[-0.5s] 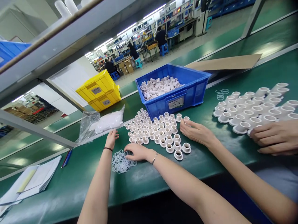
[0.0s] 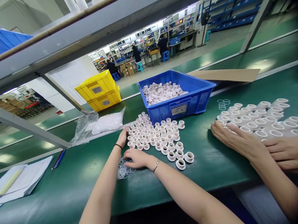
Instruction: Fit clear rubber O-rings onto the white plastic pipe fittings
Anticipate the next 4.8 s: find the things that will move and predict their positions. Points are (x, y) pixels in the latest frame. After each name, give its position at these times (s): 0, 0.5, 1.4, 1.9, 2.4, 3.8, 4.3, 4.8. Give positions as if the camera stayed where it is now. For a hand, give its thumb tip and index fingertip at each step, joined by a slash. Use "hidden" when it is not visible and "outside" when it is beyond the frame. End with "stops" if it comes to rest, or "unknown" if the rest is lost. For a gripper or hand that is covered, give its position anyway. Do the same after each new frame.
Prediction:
cluster of white plastic pipe fittings: (157, 138) (154, 138) (155, 134) (158, 136) (158, 136) (155, 144) stops
right hand: (127, 164)/(124, 161) (193, 135)/(176, 141) (197, 121)/(190, 121) (203, 119)/(187, 125) (183, 119)/(173, 125) (182, 121)/(172, 130) (129, 170)/(124, 165) (129, 168)/(126, 165)

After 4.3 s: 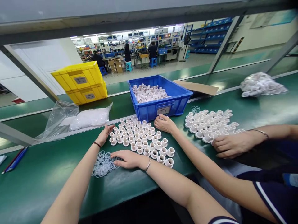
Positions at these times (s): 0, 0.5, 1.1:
left hand: (108, 124)/(116, 126) (109, 127)/(115, 128) (76, 141)/(89, 137)

